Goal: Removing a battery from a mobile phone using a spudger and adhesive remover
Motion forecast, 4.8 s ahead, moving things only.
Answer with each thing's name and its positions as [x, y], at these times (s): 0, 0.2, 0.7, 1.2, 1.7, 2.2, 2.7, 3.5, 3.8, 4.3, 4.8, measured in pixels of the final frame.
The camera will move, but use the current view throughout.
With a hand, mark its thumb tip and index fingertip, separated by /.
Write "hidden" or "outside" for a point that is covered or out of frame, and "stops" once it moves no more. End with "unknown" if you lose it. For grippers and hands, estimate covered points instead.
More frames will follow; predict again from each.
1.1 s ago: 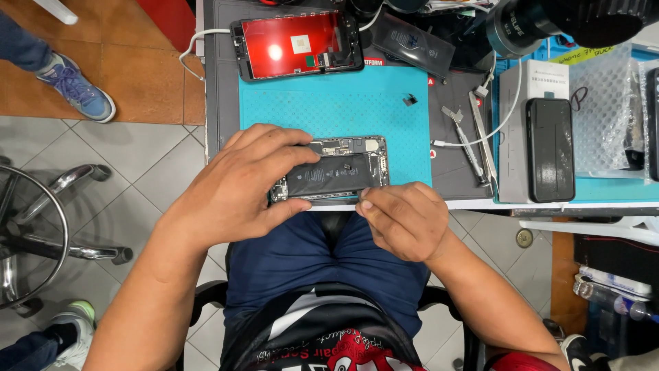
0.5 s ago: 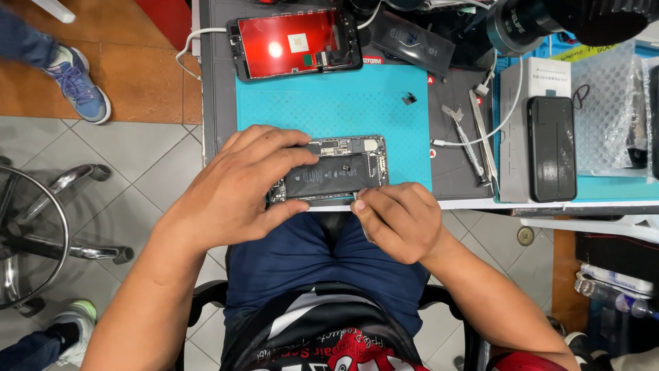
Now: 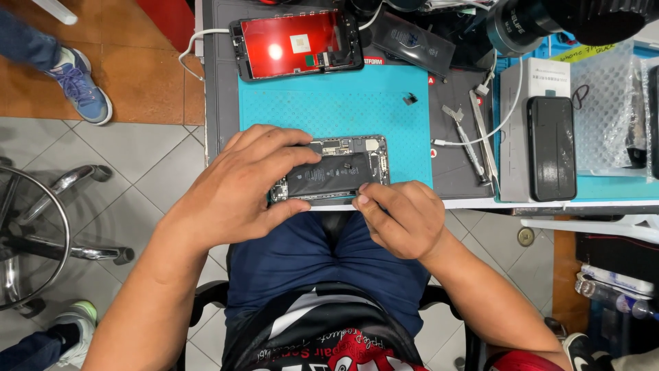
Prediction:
thin metal spudger: [358, 197] [358, 195] [359, 194] [362, 212] [362, 206] [361, 202] [361, 198] [364, 192] [363, 196] [395, 202] [383, 214]
left hand: [310, 208]/[316, 159] [308, 209]/[316, 159] [310, 209]/[316, 160] [310, 205]/[315, 155] [317, 204]/[315, 153] [315, 205]/[316, 155] [315, 206]/[316, 156] [315, 206]/[317, 155] [315, 204]/[314, 156] [315, 200]/[314, 158] [320, 195]/[308, 167]
right hand: [362, 200]/[362, 199] [361, 199]/[364, 200] [360, 199]/[367, 200] [358, 220]/[363, 211] [368, 216]/[367, 220] [361, 208]/[368, 214] [365, 206]/[367, 207] [364, 197]/[373, 198] [365, 205]/[375, 207] [421, 211]/[400, 205] [373, 205]/[373, 190]

